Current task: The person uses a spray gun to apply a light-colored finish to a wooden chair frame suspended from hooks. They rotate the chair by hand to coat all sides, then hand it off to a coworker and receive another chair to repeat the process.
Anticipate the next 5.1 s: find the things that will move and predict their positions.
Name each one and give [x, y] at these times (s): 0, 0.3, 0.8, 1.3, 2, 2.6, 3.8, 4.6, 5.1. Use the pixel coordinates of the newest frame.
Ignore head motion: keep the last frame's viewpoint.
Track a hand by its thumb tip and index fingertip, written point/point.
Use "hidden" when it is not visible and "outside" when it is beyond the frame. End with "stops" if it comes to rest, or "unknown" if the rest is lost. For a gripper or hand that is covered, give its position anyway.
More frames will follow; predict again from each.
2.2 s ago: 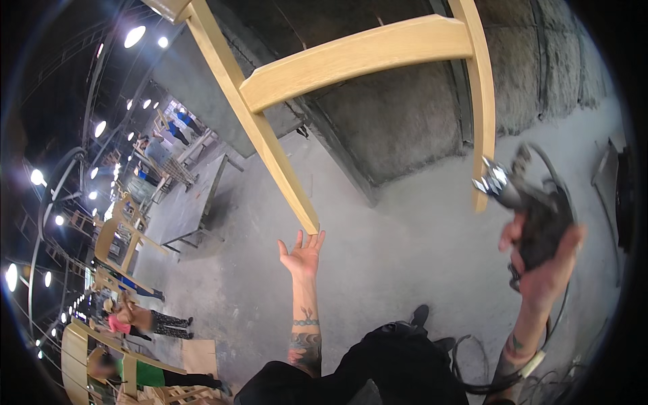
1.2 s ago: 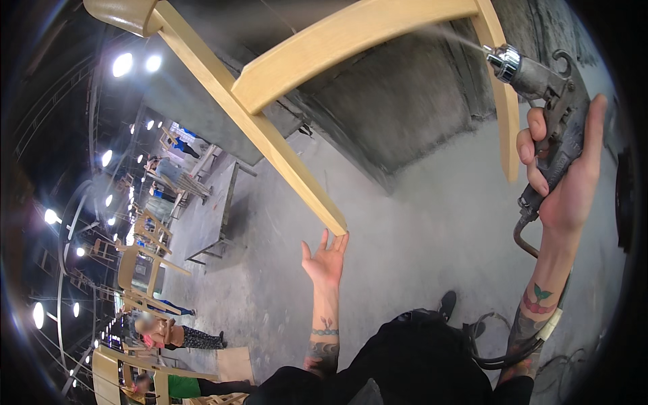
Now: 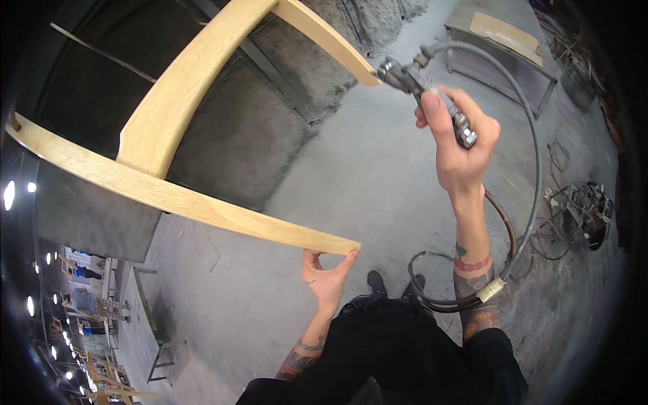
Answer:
wooden chair back frame: [187, 76] [193, 77] [180, 85] [208, 75] [229, 55] [228, 17] [244, 36] [242, 26] [240, 21]
metal spray gun with hose: [425, 96] [436, 126] [451, 125] [344, 42] outside hidden [565, 299] [612, 216] [579, 242]
left hand: [354, 252]/[333, 243] [363, 245]/[341, 237] [372, 235]/[341, 232] [383, 241]/[347, 232] [393, 233]/[357, 213] [364, 145]/[332, 141] [292, 156]/[317, 154] unknown
right hand: [421, 98]/[428, 100] [435, 130]/[441, 134] [461, 138]/[457, 137] [338, 38]/[358, 55] [169, 0]/outside unknown

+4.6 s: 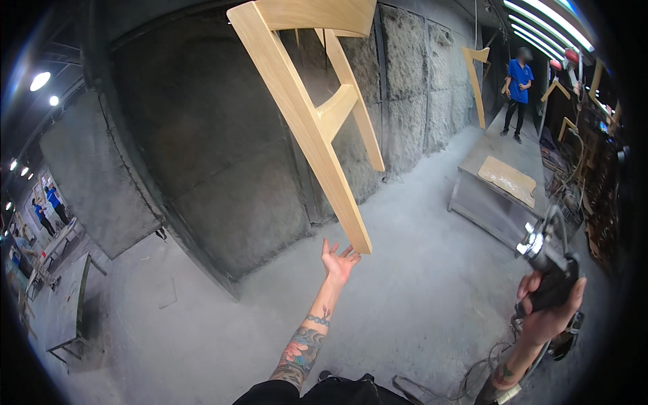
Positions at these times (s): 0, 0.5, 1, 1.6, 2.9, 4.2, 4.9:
wooden chair back frame: [329, 117] [330, 112] [301, 112] [303, 110] [281, 117] [296, 103] [288, 103]
metal spray gun with hose: [549, 268] [534, 299] [526, 275] [538, 241] [481, 145] [494, 188] [507, 160]
right hand: [585, 283]/[549, 260] [564, 302]/[535, 290] [545, 271]/[522, 275] [559, 240]/[534, 246] [490, 139]/[477, 147] [503, 176]/[492, 191] [520, 153]/[502, 156]

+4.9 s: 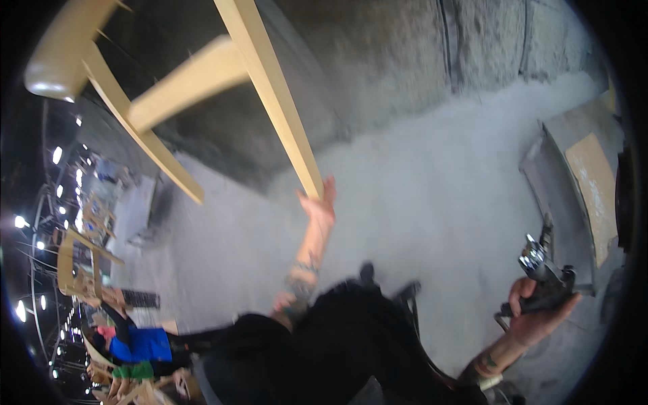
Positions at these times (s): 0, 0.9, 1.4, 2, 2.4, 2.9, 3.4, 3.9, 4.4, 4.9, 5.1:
wooden chair back frame: [187, 83] [220, 110] [244, 82] [215, 110] [285, 73] [247, 85] [247, 45] [261, 64] [263, 86] [272, 72] [270, 70]
metal spray gun with hose: [545, 280] [475, 262] [521, 259] [449, 273] [498, 261] [452, 263] [468, 236] [541, 210] [559, 221] [575, 159] [573, 171]
left hand: [296, 191]/[318, 178] [289, 201]/[301, 207] [284, 197]/[304, 206] [286, 194]/[295, 200] [285, 192]/[300, 196] [308, 218]/[314, 233] [369, 264]/[367, 284] [366, 254]/[367, 274] [363, 252]/[365, 272] stops
right hand: [577, 298]/[547, 260] [502, 254]/[474, 262] [548, 270]/[522, 249] [474, 275]/[450, 273] [531, 280]/[506, 243] [485, 267]/[444, 265] [487, 245]/[468, 233] [561, 241]/[544, 201] [589, 249]/[558, 205] [595, 181]/[567, 150] [592, 208]/[571, 157]

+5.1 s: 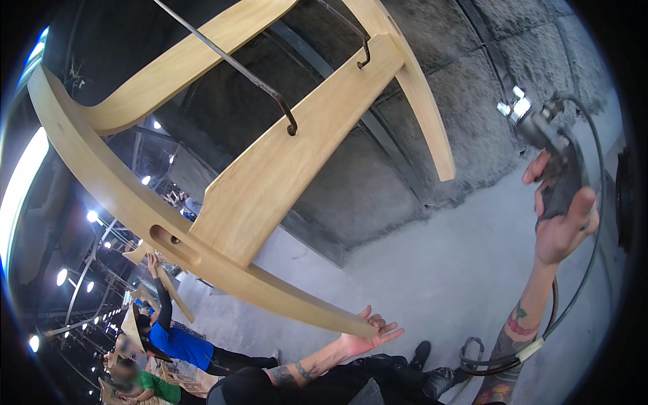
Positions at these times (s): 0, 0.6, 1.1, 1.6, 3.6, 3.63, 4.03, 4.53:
wooden chair back frame: [296, 144] [311, 140] [336, 130] [365, 114] [462, 93] [462, 93] [460, 77] [471, 74]
metal spray gun with hose: [552, 157] [574, 328] hidden hidden hidden hidden hidden hidden
left hand: [370, 306]/[365, 323] [347, 293]/[354, 310] [341, 278]/[350, 296] [335, 262]/[354, 251] [370, 236]/[402, 231] [370, 233]/[402, 229] [373, 212]/[405, 209] [376, 206]/[409, 203]
right hand: [595, 192]/[553, 143] [592, 336]/[570, 328] unknown

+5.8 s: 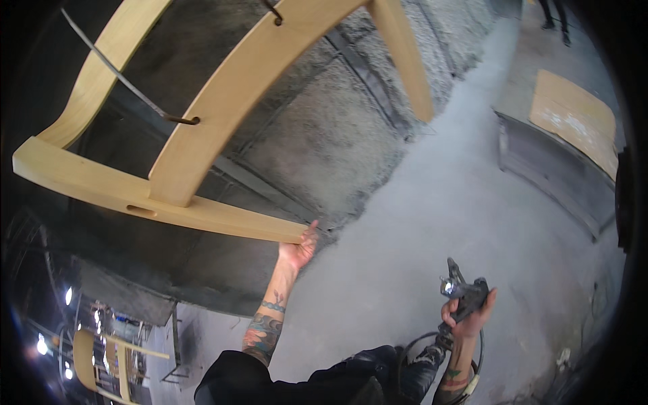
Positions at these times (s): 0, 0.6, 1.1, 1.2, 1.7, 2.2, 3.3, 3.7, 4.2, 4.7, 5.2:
wooden chair back frame: [243, 76] [203, 90] [218, 85] [223, 85] [233, 90] [227, 94] [283, 32] stops
metal spray gun with hose: [467, 295] [430, 277] [485, 160] [483, 165] hidden [576, 354] [581, 353] [540, 367] hidden hidden outside
left hand: [297, 225]/[316, 221] [301, 227]/[307, 229] [294, 206]/[299, 209] [293, 204]/[298, 207] [282, 200]/[287, 206] [276, 199]/[289, 208] [389, 331]/[391, 336] [376, 356]/[377, 358] [379, 369]/[373, 363] [365, 378]/[364, 375] outside
right hand: [501, 290]/[460, 295] [467, 269]/[427, 268] [557, 180]/[471, 142] [568, 173]/[467, 137] unknown

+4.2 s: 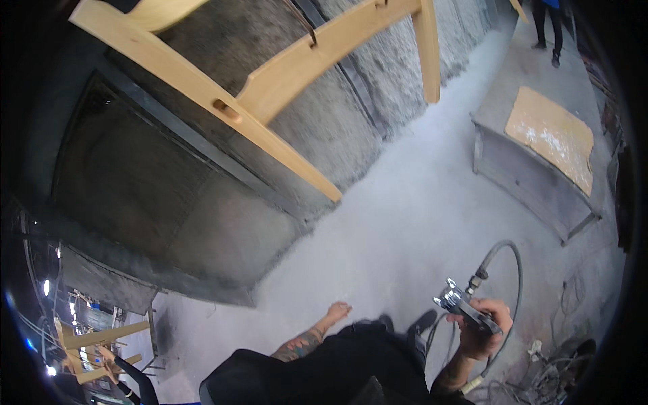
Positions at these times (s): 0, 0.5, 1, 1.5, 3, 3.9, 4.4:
metal spray gun with hose: [468, 307] [470, 345] [295, 340] [260, 355] outside outside outside
left hand: [352, 308]/[347, 305] [340, 318]/[339, 318] [307, 356]/[314, 357] outside outside outside outside
right hand: [498, 335]/[472, 301] [489, 382]/[480, 332] [295, 348]/[301, 342] [259, 361]/[267, 355] outside outside outside

